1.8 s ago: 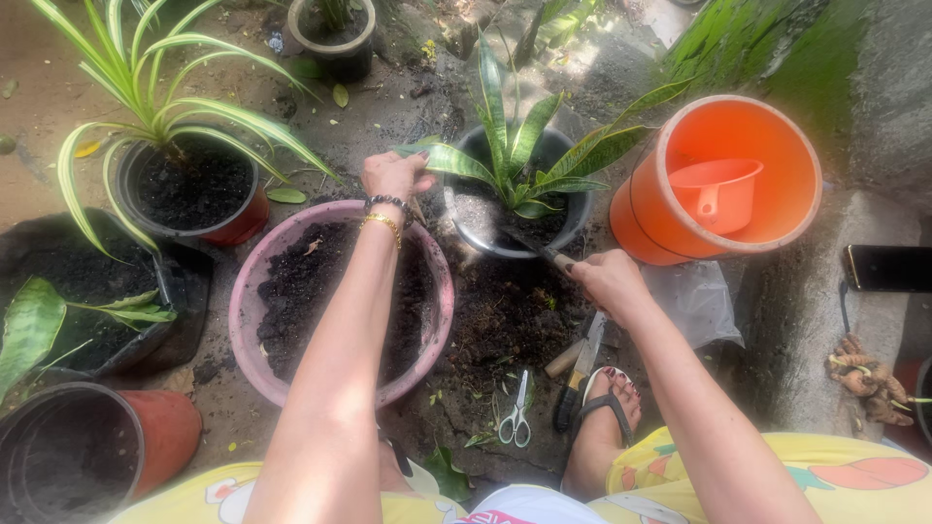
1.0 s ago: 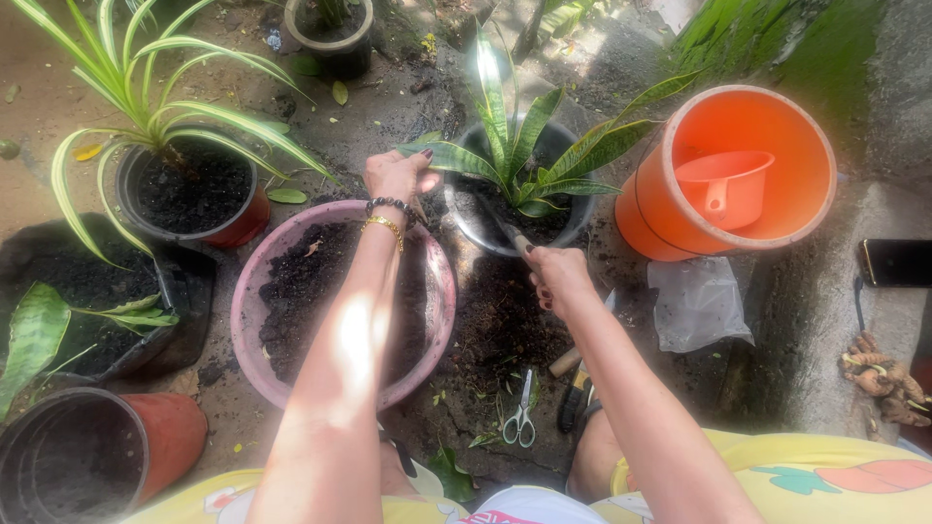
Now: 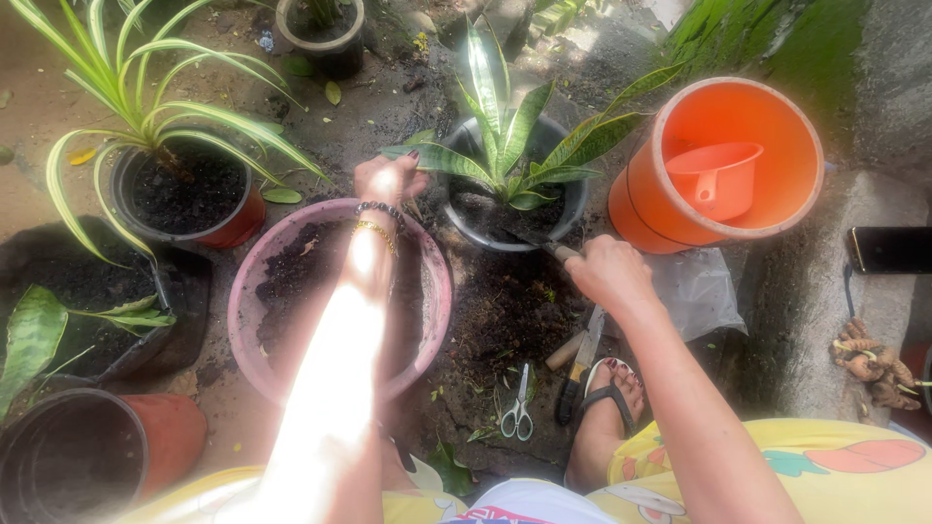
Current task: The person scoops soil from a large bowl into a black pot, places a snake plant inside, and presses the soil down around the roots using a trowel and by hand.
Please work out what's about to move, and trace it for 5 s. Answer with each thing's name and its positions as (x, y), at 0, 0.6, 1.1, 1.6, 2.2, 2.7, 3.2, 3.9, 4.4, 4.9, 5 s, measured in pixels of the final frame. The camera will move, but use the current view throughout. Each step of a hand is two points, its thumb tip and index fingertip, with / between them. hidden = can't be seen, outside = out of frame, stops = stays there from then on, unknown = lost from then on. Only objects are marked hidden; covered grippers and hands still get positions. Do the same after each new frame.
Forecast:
hand trowel with wooden handle: (552, 247) (501, 267) (430, 283) (456, 309) (521, 259) (510, 252) (513, 249) (523, 281) (525, 311) (440, 343) (424, 352)
left hand: (413, 159)/(411, 160) (414, 153)/(414, 160) (419, 164)/(415, 178) (412, 163)/(413, 170) (417, 157)/(416, 164) (420, 164)/(420, 169) (428, 168)/(432, 175) (442, 177)/(441, 175) (454, 177)/(452, 184) (310, 219)/(285, 214) (286, 260)/(257, 254)
right hand: (570, 258)/(588, 264) (549, 290)/(555, 271) (436, 327)/(439, 325) (484, 330)/(484, 308) (553, 282)/(546, 288) (529, 259)/(521, 271) (534, 272)/(520, 281) (550, 312)/(543, 326) (545, 347)/(541, 344) (478, 371)/(479, 346) (458, 372)/(461, 352)

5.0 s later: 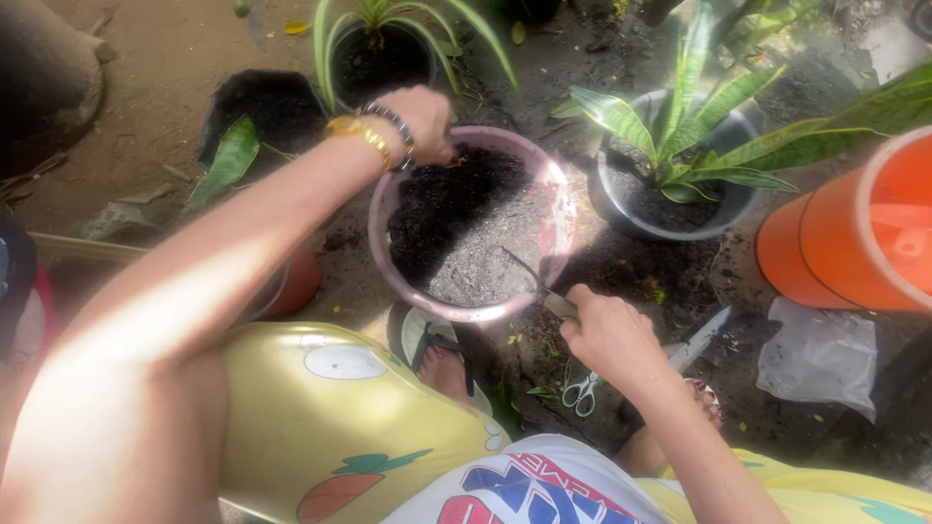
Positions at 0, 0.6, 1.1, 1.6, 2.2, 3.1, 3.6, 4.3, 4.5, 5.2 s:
hand trowel with wooden handle: (542, 293) (501, 299) (507, 298) (511, 310) (606, 285) (672, 240) (670, 242) (689, 245) (691, 249) (705, 250)
left hand: (452, 164)/(428, 151) (416, 213)/(399, 198) (409, 211)/(394, 197) (414, 213)/(400, 198) (500, 165)/(489, 161) (596, 124)/(599, 106) (602, 125)/(596, 115) (593, 123)/(594, 116) stops
right hand: (570, 323)/(575, 307) (509, 320)/(510, 311) (518, 312)/(521, 304) (536, 333)/(534, 329) (634, 318)/(627, 313) (696, 254)/(676, 266) (684, 258)/(673, 268) (711, 274)/(706, 285) (716, 277)/(713, 290) (728, 267)/(733, 287)

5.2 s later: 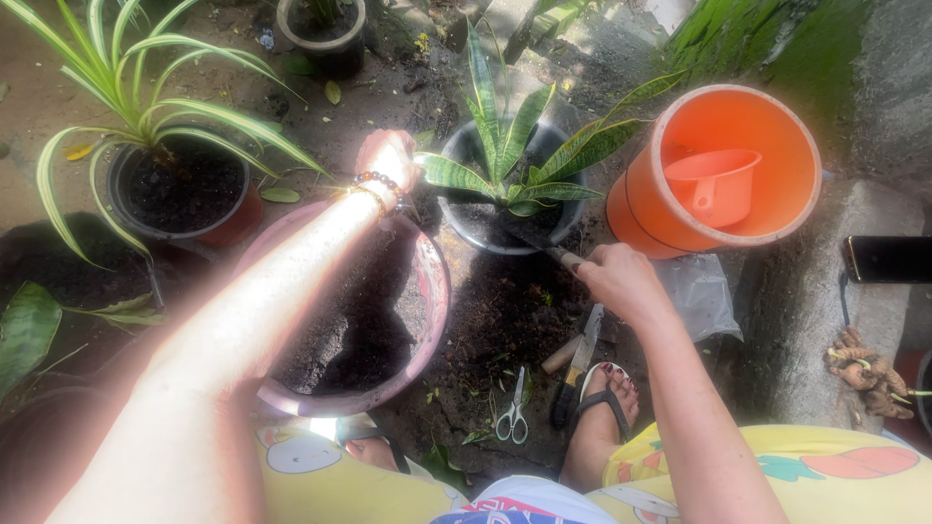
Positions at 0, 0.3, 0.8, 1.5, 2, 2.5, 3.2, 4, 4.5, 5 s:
hand trowel with wooden handle: (555, 252) (542, 259) (505, 244) (520, 266) (450, 341) (457, 368) (430, 345) (434, 375) (441, 379) (428, 344)
left hand: (416, 168)/(414, 158) (418, 166)/(408, 141) (421, 166)/(405, 140) (415, 163)/(397, 145) (399, 190)/(397, 183) (515, 242)/(508, 248) (511, 249)/(507, 251) (436, 214)/(432, 217) (486, 229)/(488, 238) (519, 239)/(504, 245)
right hand: (576, 263)/(590, 276) (571, 274)/(576, 279) (524, 256)/(530, 267) (546, 293)/(540, 304) (482, 373)/(482, 357) (478, 394)/(477, 376) (469, 397)/(468, 387) (468, 395)/(469, 385) (463, 400)/(466, 388) (458, 392)/(463, 386)

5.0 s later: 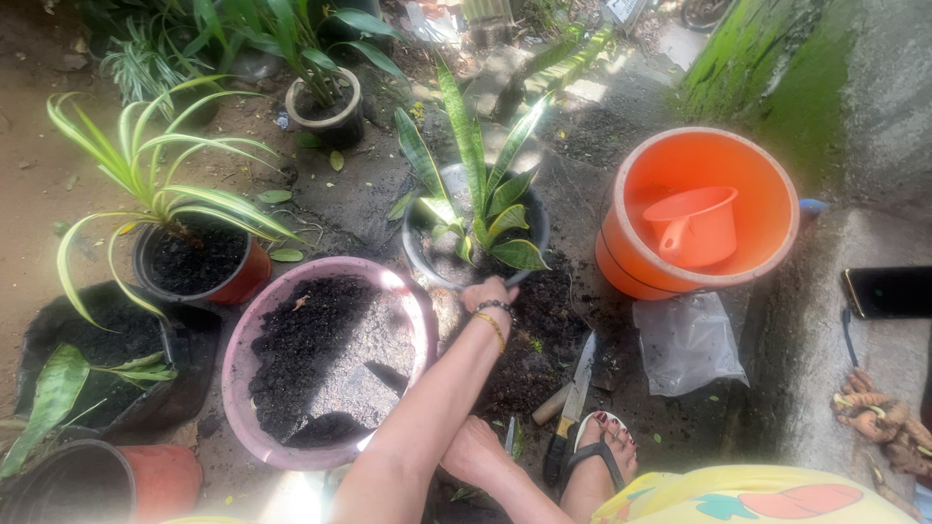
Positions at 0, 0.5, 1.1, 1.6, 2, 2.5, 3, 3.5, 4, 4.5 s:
hand trowel with wooden handle: (402, 386) (402, 419) (404, 418) (411, 423) (419, 429) (399, 420) (407, 399) stops
left hand: (495, 280)/(483, 287) (424, 295)/(431, 300) (407, 252)/(406, 259) (449, 267)/(441, 277) (456, 269)/(443, 270) (421, 286)/(406, 281) (424, 269)/(406, 256) (443, 265)/(425, 246) (469, 244)/(453, 220) (472, 238)/(465, 236)
right hand: (429, 433)/(437, 428) (431, 442)/(439, 434) (433, 446)/(438, 441) (431, 447)/(437, 440) (432, 449)/(437, 440) (427, 447)/(432, 427) (418, 406)/(411, 388) (452, 361)/(454, 342) (494, 260)/(503, 251) (480, 249)/(492, 237)

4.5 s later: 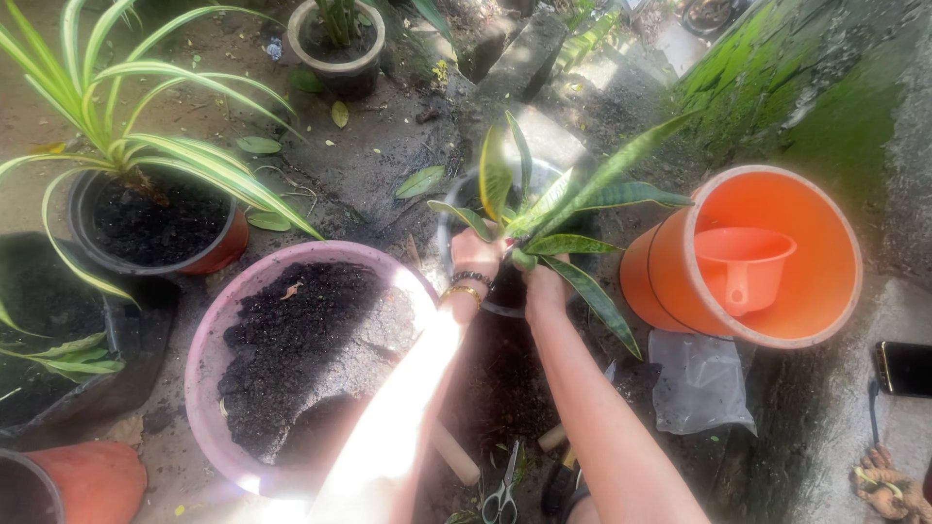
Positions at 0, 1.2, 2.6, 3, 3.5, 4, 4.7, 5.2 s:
hand trowel with wooden handle: (440, 438) (440, 438) (440, 438) (440, 438) (455, 435) (429, 453) (461, 457) (460, 457)
left hand: (505, 238)/(496, 233) (507, 246)/(510, 237) (438, 238)/(443, 229) (433, 244)/(441, 237) (408, 263)/(402, 249) (380, 265)/(369, 250) (470, 278)/(470, 265) (396, 256)/(393, 235)
right hand: (518, 256)/(533, 244) (524, 256)/(545, 229) (589, 308)/(603, 279) (575, 336)/(598, 299) (477, 420)/(499, 397) (452, 446)/(456, 421) (478, 457)/(478, 433) (480, 454)/(482, 434)

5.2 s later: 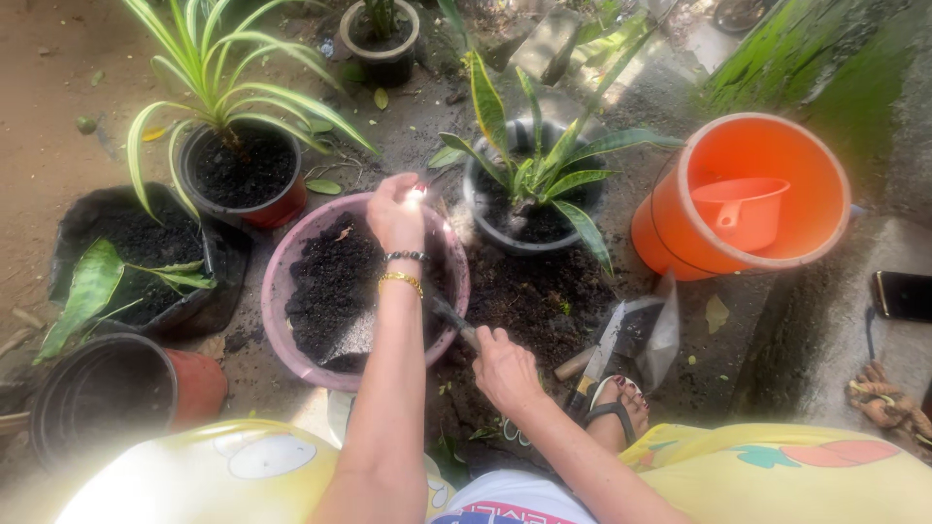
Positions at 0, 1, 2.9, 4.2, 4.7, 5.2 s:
hand trowel with wooden handle: (460, 326) (392, 338) (390, 345) (390, 345) (390, 345) (373, 354)
knife with black and yellow handle: (596, 365) (596, 365) (585, 367) (534, 365) (514, 411) (478, 419)
left hand: (413, 193)/(411, 175) outside (195, 167)/(176, 142) (303, 159)/(294, 143) outside (134, 217)/(111, 205)
right hand: (482, 357)/(484, 341) (425, 355)/(439, 363) (564, 392)/(603, 380) (539, 402)/(553, 397) (548, 429)/(550, 419) (417, 345)/(428, 330)

